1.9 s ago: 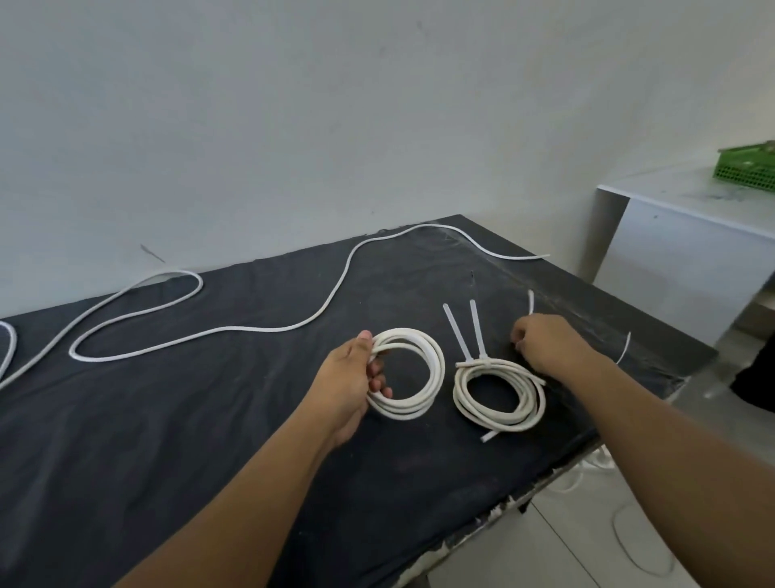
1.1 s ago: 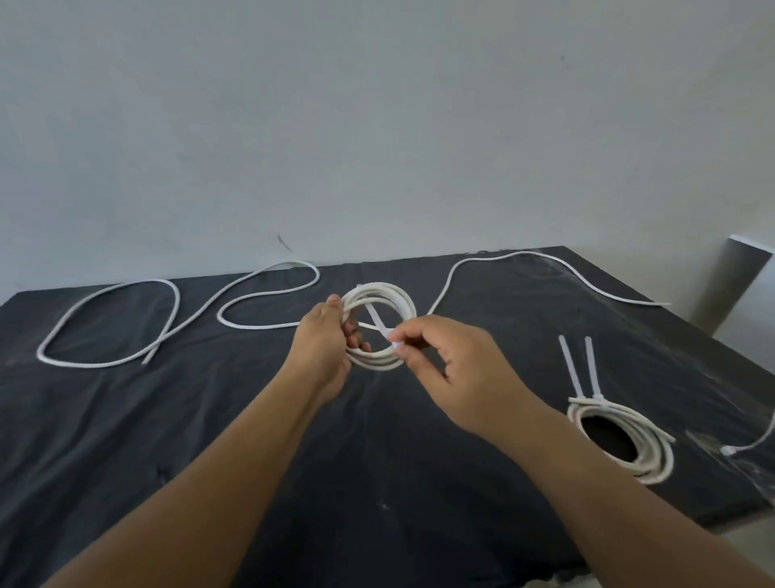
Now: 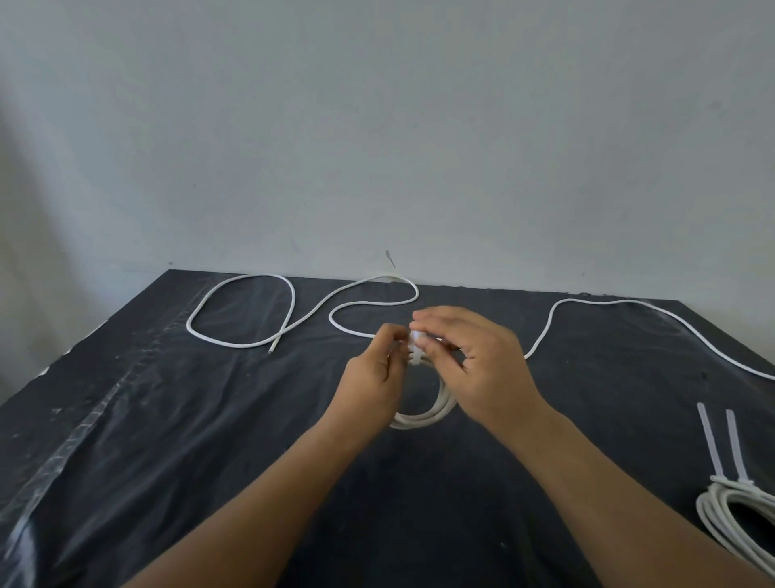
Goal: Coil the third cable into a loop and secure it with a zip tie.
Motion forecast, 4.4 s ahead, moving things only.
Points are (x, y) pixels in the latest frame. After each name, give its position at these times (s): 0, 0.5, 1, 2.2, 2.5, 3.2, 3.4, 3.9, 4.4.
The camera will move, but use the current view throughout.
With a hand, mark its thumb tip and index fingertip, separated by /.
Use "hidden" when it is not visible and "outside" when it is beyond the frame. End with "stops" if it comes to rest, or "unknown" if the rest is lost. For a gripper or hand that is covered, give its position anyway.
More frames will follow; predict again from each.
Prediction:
coiled white cable: (419, 388) (410, 391) (406, 385) (399, 384) (395, 387) (422, 410) (402, 379) (444, 415) (451, 418)
white zip tie: (415, 347) (406, 352) (402, 348) (397, 343) (391, 349) (422, 344) (395, 358) (449, 334) (457, 334)
left hand: (404, 343)/(417, 343) (392, 350)/(405, 349) (390, 338)/(402, 343) (379, 318)/(377, 330) (378, 325)/(376, 340) (396, 352)/(393, 365) (377, 324)/(377, 339) (424, 351)/(419, 369) (428, 353)/(424, 370)
right hand: (423, 331)/(414, 319) (413, 341)/(403, 328) (408, 343)/(408, 344) (409, 340)/(410, 353) (407, 345)/(406, 353) (433, 299)/(434, 308) (390, 386)/(392, 390) (462, 271)/(459, 281) (469, 272)/(468, 283)

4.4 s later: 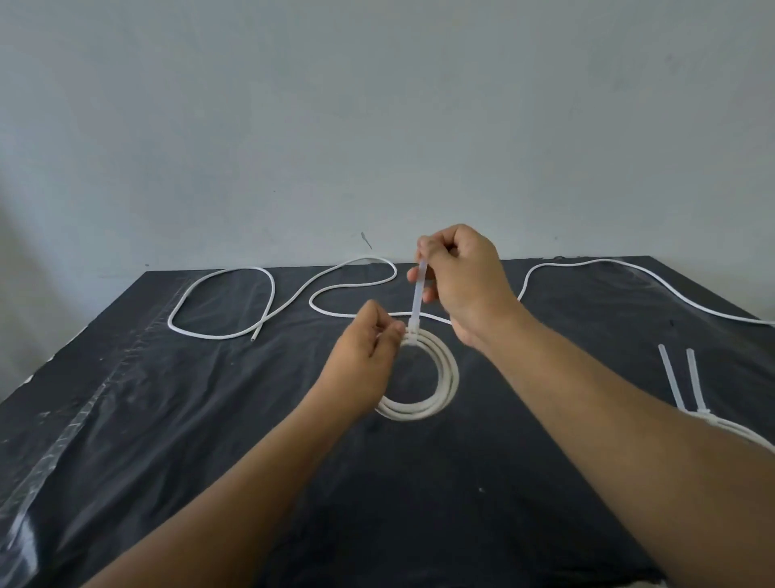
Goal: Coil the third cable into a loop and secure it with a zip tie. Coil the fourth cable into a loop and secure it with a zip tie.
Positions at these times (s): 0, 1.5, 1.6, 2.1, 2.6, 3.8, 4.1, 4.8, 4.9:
coiled white cable: (415, 375) outside outside (660, 394) stops
white zip tie: (418, 297) (698, 361) (696, 362) (692, 354) stops
long white cable: (335, 314) (335, 314) (335, 314) (335, 314) (335, 314) (293, 284) (346, 301) (414, 332) (412, 337)
left hand: (396, 321)/(392, 336) (571, 436)/(570, 414) (570, 437)/(569, 416) (397, 376)/(401, 361) (238, 315)/(245, 317) (278, 274)/(285, 268) (333, 298)/(333, 314) (368, 329)/(394, 327) (373, 320)/(399, 318)
right hand: (427, 239)/(426, 249) (767, 421)/(748, 422) (759, 419)/(743, 414) (454, 379)/(448, 367) (298, 335)/(295, 328) (290, 320)/(281, 313) (356, 309)/(344, 326) (435, 234)/(424, 234) (406, 255)/(392, 265)

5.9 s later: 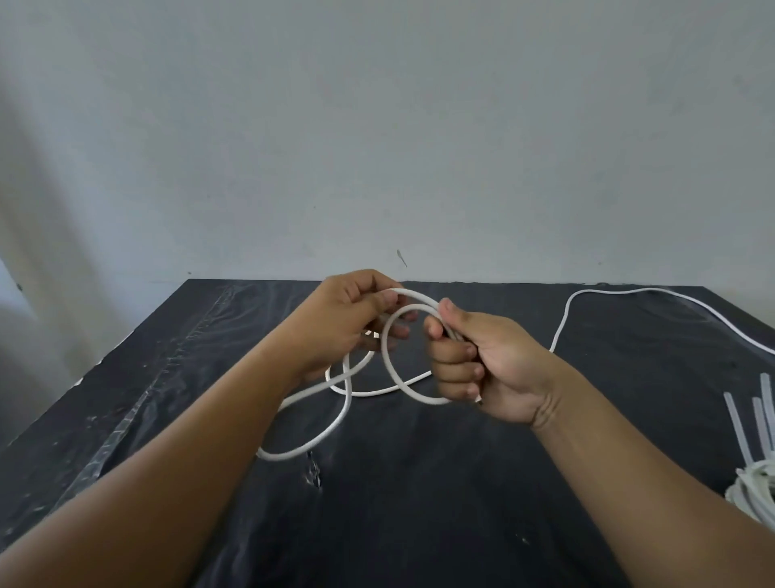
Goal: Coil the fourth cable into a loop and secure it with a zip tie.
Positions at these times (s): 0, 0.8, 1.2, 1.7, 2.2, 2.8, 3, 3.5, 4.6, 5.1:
long white cable: (418, 348) (461, 289) (442, 270) (471, 243) (431, 306) (433, 342) (446, 293) (432, 297) (420, 356) (403, 351)
left hand: (393, 293)/(406, 302) (369, 316)/(371, 334) (356, 335)/(370, 318) (401, 331)/(428, 286) (410, 317)/(429, 313) (402, 295)/(395, 300) (402, 288)/(419, 297) (388, 268)/(432, 283) (439, 304)/(431, 310) (400, 278)/(393, 299)
right hand: (437, 300)/(434, 334) (508, 244)/(522, 277) (481, 221)/(493, 253) (527, 189)/(521, 208) (427, 271)/(419, 289) (448, 287)/(483, 329) (489, 234)/(517, 280) (477, 231)/(483, 271) (435, 290)/(436, 335) (435, 289)/(422, 328)

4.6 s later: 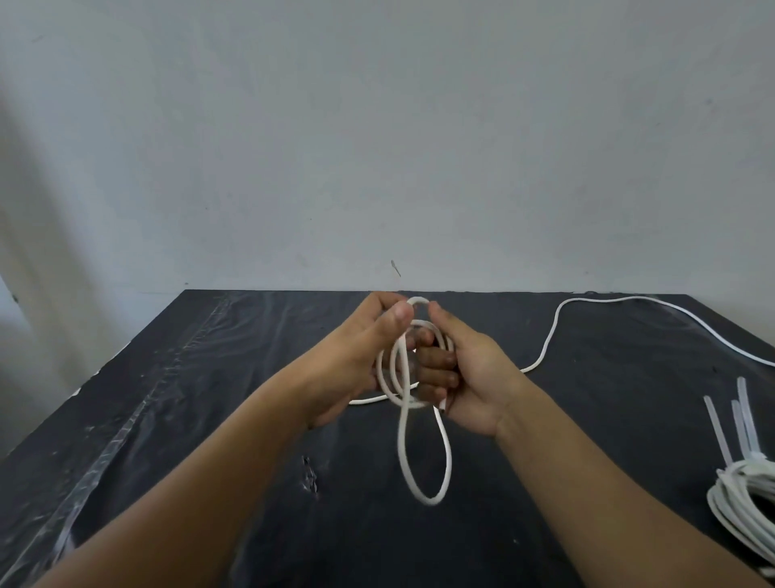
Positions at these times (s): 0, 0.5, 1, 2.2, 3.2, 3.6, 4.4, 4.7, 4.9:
long white cable: (414, 364) (396, 360) (395, 365) (429, 339) (393, 385) (404, 377) (395, 312) (331, 276) (318, 296)
left hand: (429, 313)/(423, 319) (393, 289)/(387, 309) (400, 294)/(398, 317) (365, 326)/(382, 328) (390, 327)/(390, 331) (394, 326)/(397, 338) (375, 258)/(389, 290) (298, 223)/(312, 256) (284, 236)/(295, 275)
right hand: (427, 299)/(427, 343) (426, 299)/(414, 335) (429, 295)/(428, 343) (468, 286)/(485, 317) (410, 313)/(396, 377) (428, 301)/(409, 329) (355, 412)/(345, 423) (399, 376)/(421, 413) (417, 356)/(456, 376)

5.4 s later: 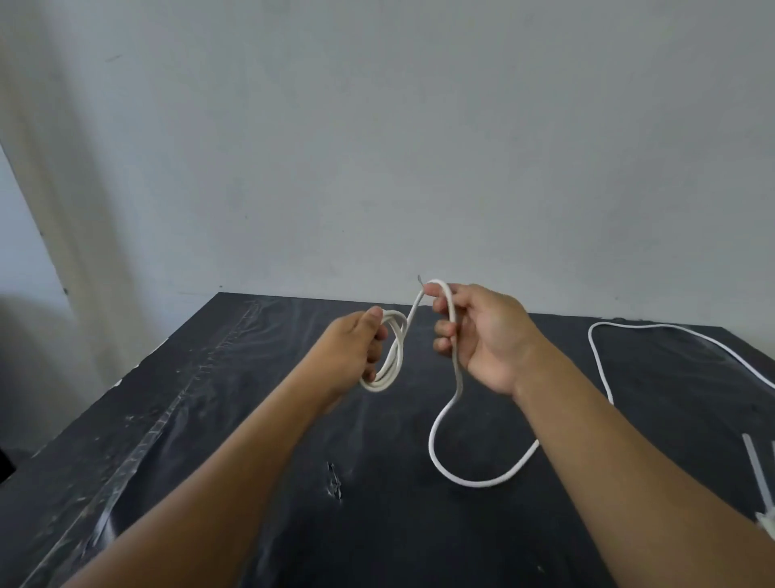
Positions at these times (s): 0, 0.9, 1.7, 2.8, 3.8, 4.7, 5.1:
long white cable: (387, 348) (385, 330) (396, 329) (400, 337) (373, 303) (415, 345) (410, 324)
left hand: (376, 307)/(385, 338) (350, 295)/(371, 318) (387, 276)/(386, 314) (384, 291)/(403, 327) (339, 260)/(356, 288) (408, 305)/(423, 341) (390, 296)/(412, 327)
right hand: (447, 302)/(419, 292) (376, 373)/(361, 347) (454, 287)/(473, 304) (432, 295)/(427, 295) (411, 402)/(422, 434) (420, 326)/(408, 308) (400, 364)/(383, 335)

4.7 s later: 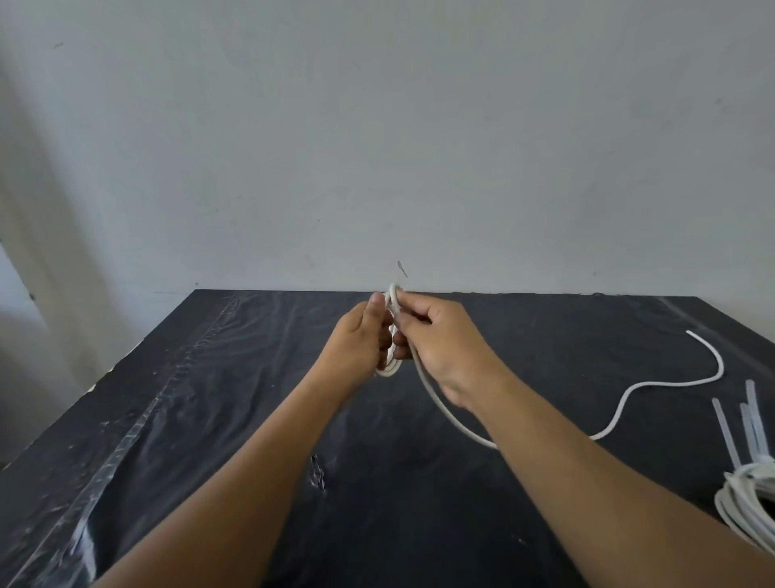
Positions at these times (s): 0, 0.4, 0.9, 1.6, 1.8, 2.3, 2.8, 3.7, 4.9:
long white cable: (390, 332) (383, 311) (402, 346) (407, 361) (437, 337) (428, 362) (498, 255) (400, 373) (450, 310)
left hand: (381, 291)/(399, 327) (362, 284)/(386, 314) (395, 292)/(393, 327) (404, 300)/(398, 313) (378, 312)/(387, 334) (351, 280)/(362, 288) (358, 337)/(387, 316) (406, 312)/(398, 312) (431, 349)/(463, 345)
right hand: (394, 313)/(382, 295) (374, 352)/(355, 324) (407, 280)/(396, 309) (422, 295)/(427, 330) (462, 278)/(465, 310) (461, 299)/(452, 337) (547, 220)/(526, 237) (413, 295)/(400, 354) (457, 263)/(441, 291)

